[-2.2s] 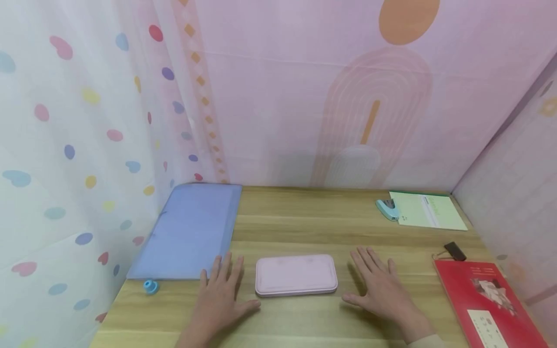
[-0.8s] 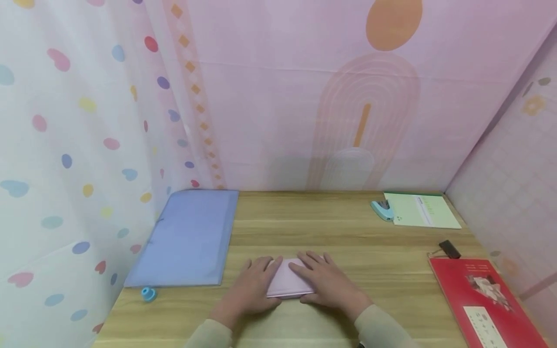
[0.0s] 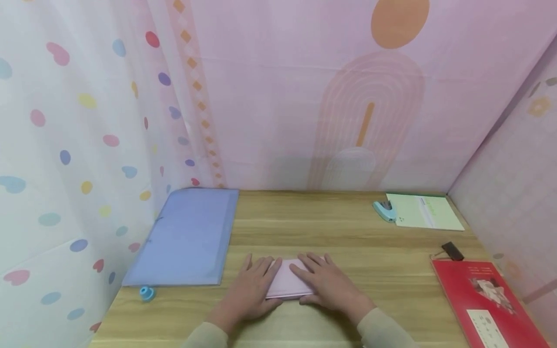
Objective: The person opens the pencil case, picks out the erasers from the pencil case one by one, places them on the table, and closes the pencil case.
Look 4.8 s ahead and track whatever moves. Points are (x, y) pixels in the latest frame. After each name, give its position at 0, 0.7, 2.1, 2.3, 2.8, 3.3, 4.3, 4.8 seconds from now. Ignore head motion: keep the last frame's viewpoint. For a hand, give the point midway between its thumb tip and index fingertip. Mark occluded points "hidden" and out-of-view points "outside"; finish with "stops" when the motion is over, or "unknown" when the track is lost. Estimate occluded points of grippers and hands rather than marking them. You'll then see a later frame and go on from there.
pink pencil case: (290, 278) (289, 278) (293, 268) stops
long white eraser: hidden hidden (273, 276) (273, 276) (273, 276) (271, 277) (322, 249) (362, 242)
left hand: (270, 276) (270, 276) (261, 278) (260, 276) (257, 278) stops

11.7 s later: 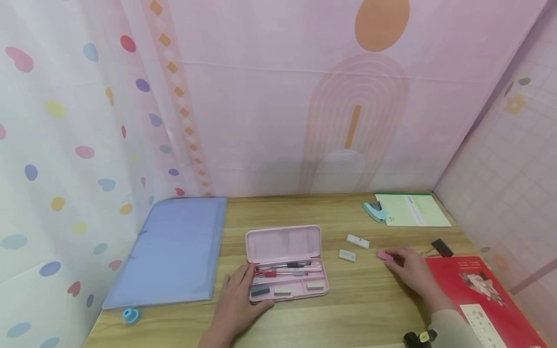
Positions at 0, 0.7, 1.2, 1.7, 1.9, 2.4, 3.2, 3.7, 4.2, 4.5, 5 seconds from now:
blue eraser: (259, 291) (259, 291) (259, 291) (258, 291) (257, 291) (336, 269) (369, 266) stops
right hand: (370, 255) (366, 251) (283, 282) (248, 289) (248, 287) (323, 269) (358, 262) (357, 262) (351, 260) (309, 274) (266, 288)

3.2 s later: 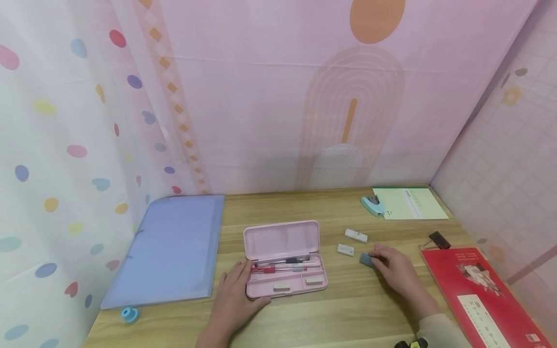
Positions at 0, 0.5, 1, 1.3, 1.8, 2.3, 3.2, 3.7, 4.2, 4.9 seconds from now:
small white eraser: (281, 287) (281, 287) (281, 287) (281, 287) (280, 288) (287, 279) (353, 272) stops
right hand: (356, 257) (355, 256) (350, 255) (307, 270) (265, 284) (277, 276) (338, 268) (338, 270) (334, 268) (295, 279)

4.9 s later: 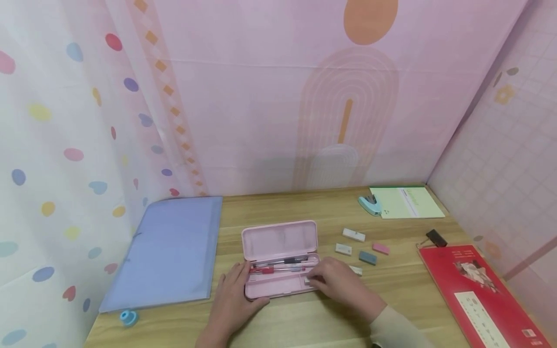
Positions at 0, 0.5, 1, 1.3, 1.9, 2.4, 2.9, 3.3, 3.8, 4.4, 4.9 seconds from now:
pink pencil case: (282, 261) (282, 261) (282, 261) (282, 261) (282, 261) (282, 261) (282, 261) (283, 263) (285, 270) (284, 273) (282, 274)
small white eraser: (311, 280) (314, 275) (383, 272) stops
right hand: (294, 279) (302, 275) (365, 270) (366, 272) (363, 273) (361, 259) (311, 233) (300, 229) (306, 246) (292, 269) (288, 268)

